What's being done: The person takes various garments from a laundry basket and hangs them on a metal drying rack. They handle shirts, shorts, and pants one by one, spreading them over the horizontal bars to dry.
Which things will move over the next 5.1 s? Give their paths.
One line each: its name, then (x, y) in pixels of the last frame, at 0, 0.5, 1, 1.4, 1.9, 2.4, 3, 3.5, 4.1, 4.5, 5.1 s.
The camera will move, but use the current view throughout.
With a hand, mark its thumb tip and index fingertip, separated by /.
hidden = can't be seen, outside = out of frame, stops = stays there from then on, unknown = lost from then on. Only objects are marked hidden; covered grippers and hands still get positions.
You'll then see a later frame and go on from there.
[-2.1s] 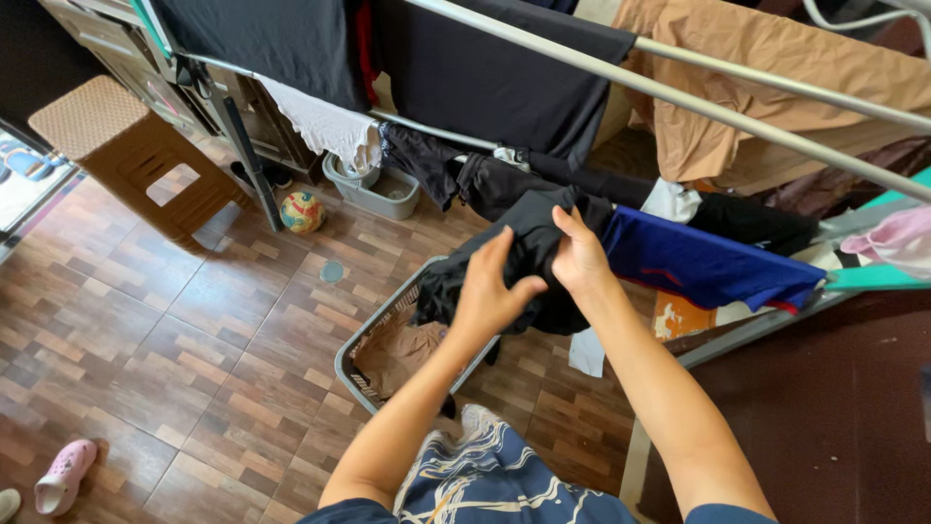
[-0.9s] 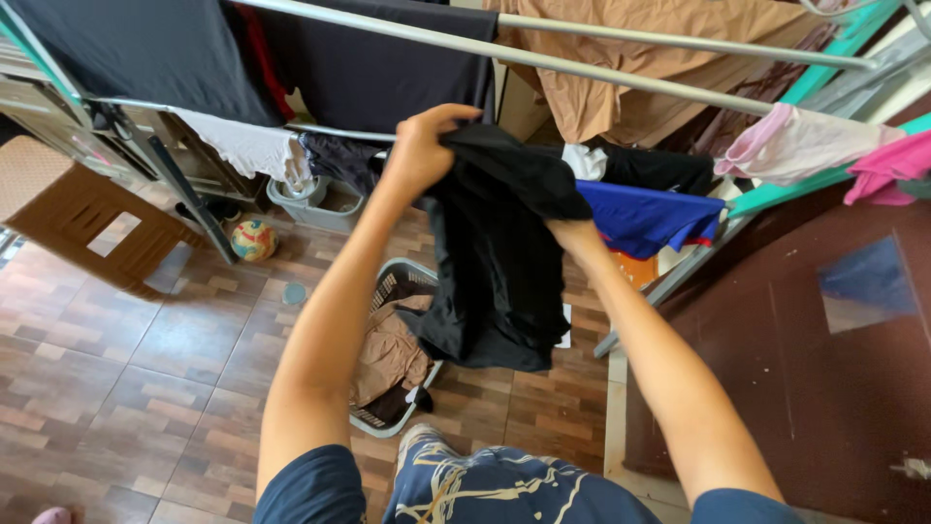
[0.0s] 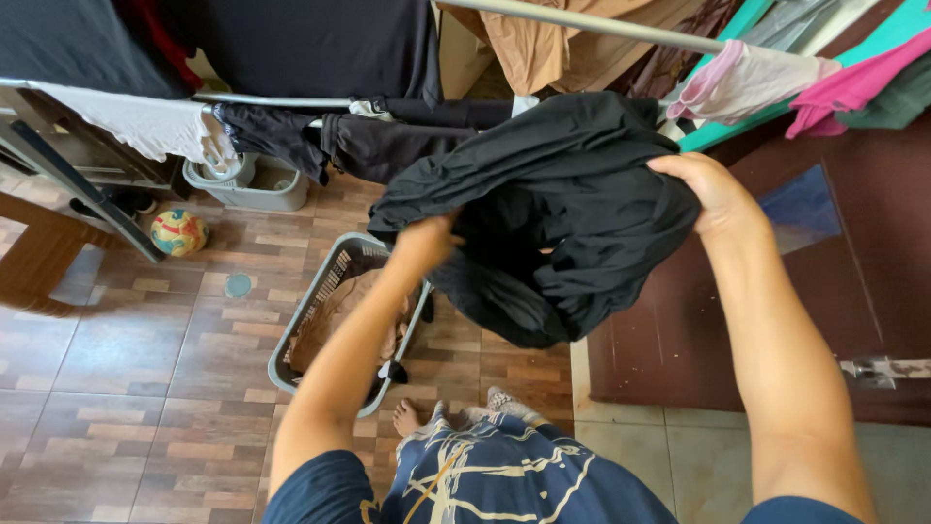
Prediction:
black shorts: (545, 218) (618, 239) (524, 284) (543, 238) (583, 223) (572, 222) (565, 250) (518, 257) (534, 255) (599, 289) (570, 216)
left hand: (457, 271)/(449, 229) (547, 222)/(558, 220) (537, 186)/(552, 182) (566, 269)/(553, 197) (568, 282)/(582, 234) (417, 242)/(424, 238) (557, 182)/(551, 162) (533, 142)/(545, 145) (493, 210)/(477, 179) (518, 274)/(509, 259) (345, 235)/(348, 237)
right hand: (657, 164)/(642, 170) (716, 135)/(747, 102) (571, 238)/(557, 247) (574, 183)/(577, 187) (615, 154)/(613, 147) (727, 141)/(727, 140) (609, 146)/(611, 158) (561, 216)/(558, 207) (581, 209)/(573, 183) (665, 173)/(665, 179) (805, 121)/(785, 115)

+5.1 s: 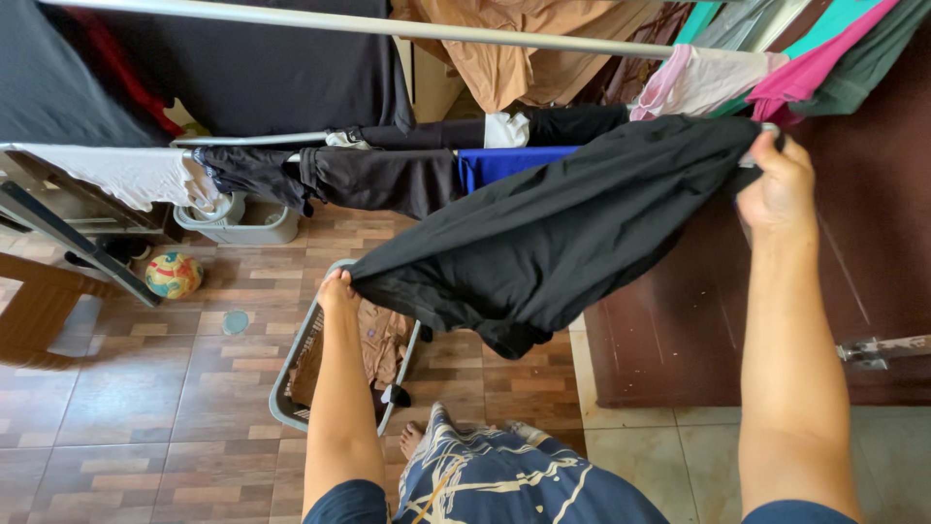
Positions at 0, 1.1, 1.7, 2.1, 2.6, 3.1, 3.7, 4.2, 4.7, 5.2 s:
black shorts: (553, 233) (503, 313) (489, 246) (479, 240) (442, 207) (425, 207) (385, 248) (391, 289) (423, 275) (394, 228)
left hand: (339, 264)/(342, 266) (481, 225)/(465, 203) (477, 223)/(471, 173) (464, 118)/(449, 129) (411, 56)/(391, 85) (198, 68)/(216, 92) (360, 131)/(344, 125) (362, 203)/(353, 186) (290, 210)/(270, 193) (285, 187)/(276, 159)
right hand: (765, 130)/(746, 125) (590, 245)/(591, 218) (512, 188)/(512, 176) (564, 196)/(576, 183) (562, 267)/(553, 262) (649, 187)/(636, 186) (522, 218)/(518, 205) (375, 219)/(360, 191) (454, 177)/(456, 140) (483, 174)/(484, 147)

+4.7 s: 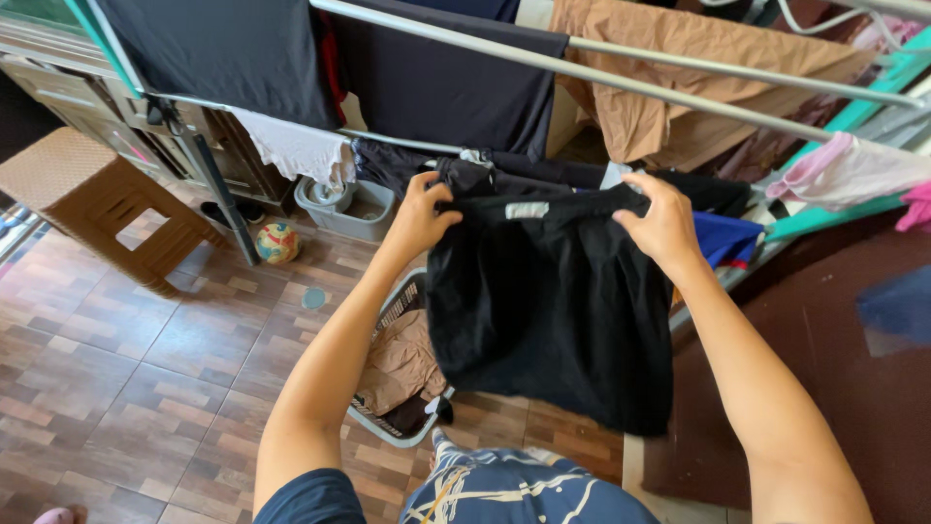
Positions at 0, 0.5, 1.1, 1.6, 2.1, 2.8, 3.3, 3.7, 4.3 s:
black shorts: (550, 298) (528, 251) (546, 192) (605, 94) (565, 120) (549, 117) (509, 84) (475, 67) (562, 225)
left hand: (455, 216)/(445, 199) (456, 196)/(455, 172) (458, 72)/(456, 55) (485, 59)/(502, 23) (506, 46)/(493, 22) (405, 39)/(391, 24) outside outside (474, 144)/(458, 104)
right hand: (612, 215)/(622, 183) (631, 218)/(636, 194) (679, 128)/(678, 120) (726, 95)/(752, 54) (674, 94)/(676, 68) (735, 112)/(742, 108) (696, 61)/(711, 41) (663, 62)/(670, 62) (566, 142)/(563, 110)

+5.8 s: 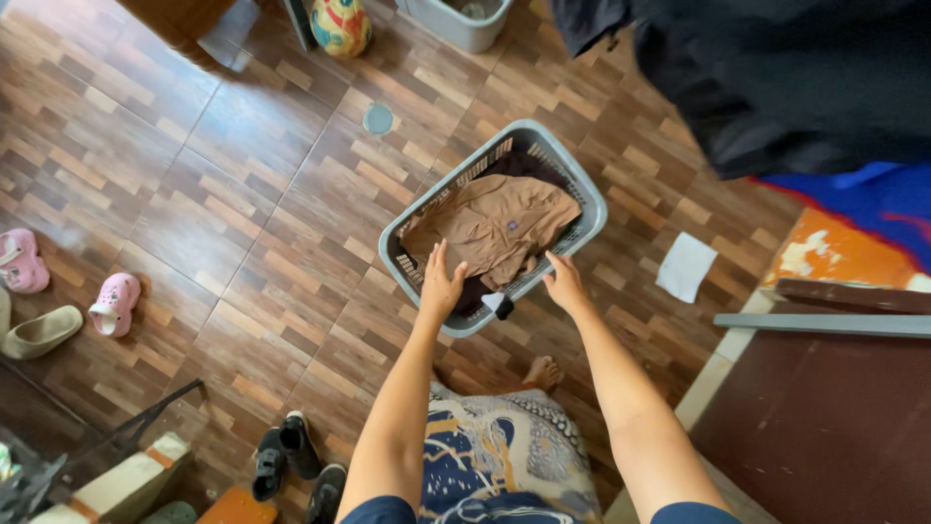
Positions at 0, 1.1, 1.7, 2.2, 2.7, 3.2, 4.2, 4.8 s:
tan shirt: (492, 229) (488, 209) (500, 204) (495, 231) (451, 311) (467, 427) outside outside
left hand: (465, 266)/(442, 241) (499, 249)/(491, 229) (494, 256)/(488, 232) (508, 235)/(504, 227) (435, 257)/(457, 257) (458, 346)/(459, 280) outside unknown
right hand: (539, 272)/(544, 245) (512, 242)/(514, 238) (528, 231)/(520, 234) (532, 260)/(529, 247) (531, 228)/(529, 217) (542, 269)/(539, 269) outside (797, 421)/outside

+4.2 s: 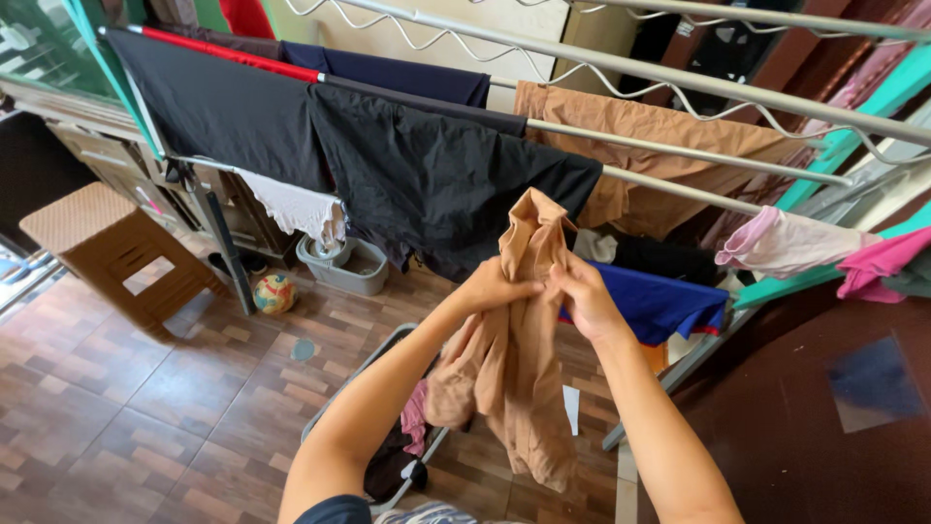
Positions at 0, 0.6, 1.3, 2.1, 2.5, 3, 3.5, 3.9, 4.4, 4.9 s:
tan shirt: (516, 342) (635, 252) (809, 29) (677, 89) (631, 77) (655, 59) (596, 53) (579, 72) (571, 66) (577, 75)
left hand: (537, 286)/(523, 267) (628, 185)/(625, 159) outside (580, 40)/(595, 23) (548, 17)/outside outside outside outside outside outside
right hand: (559, 264)/(546, 241) (563, 360)/(611, 315) (570, 282)/(598, 260) (679, 106)/(696, 85) (691, 59)/(697, 44) (729, 10)/outside (718, 5)/(707, 28) (674, 37)/(666, 38) (692, 12)/(688, 25) (726, 20)/(720, 32)

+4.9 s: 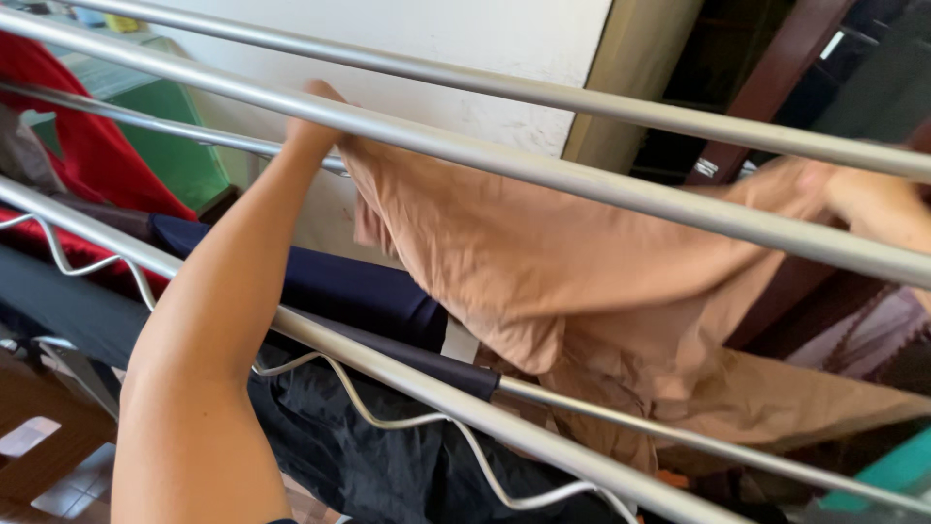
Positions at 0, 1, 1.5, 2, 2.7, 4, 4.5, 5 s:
tan shirt: (553, 255) (543, 245) (563, 259) (562, 243) (567, 224) (528, 187) (522, 213) (522, 213)
left hand: (348, 99)/(330, 96) (323, 118)/(314, 100) (465, 223)/(469, 194) (488, 275)/(498, 248) (345, 143)/(341, 131) (355, 212)/(346, 186) (360, 393)/(361, 396) (407, 249)/(406, 248)
right hand: (799, 183)/(784, 194) (855, 229)/(860, 246) (664, 327)/(653, 315) (681, 340)/(667, 302) (679, 169)/(672, 173) (403, 258)/(390, 221) outside/(440, 508) (473, 263)/(474, 258)

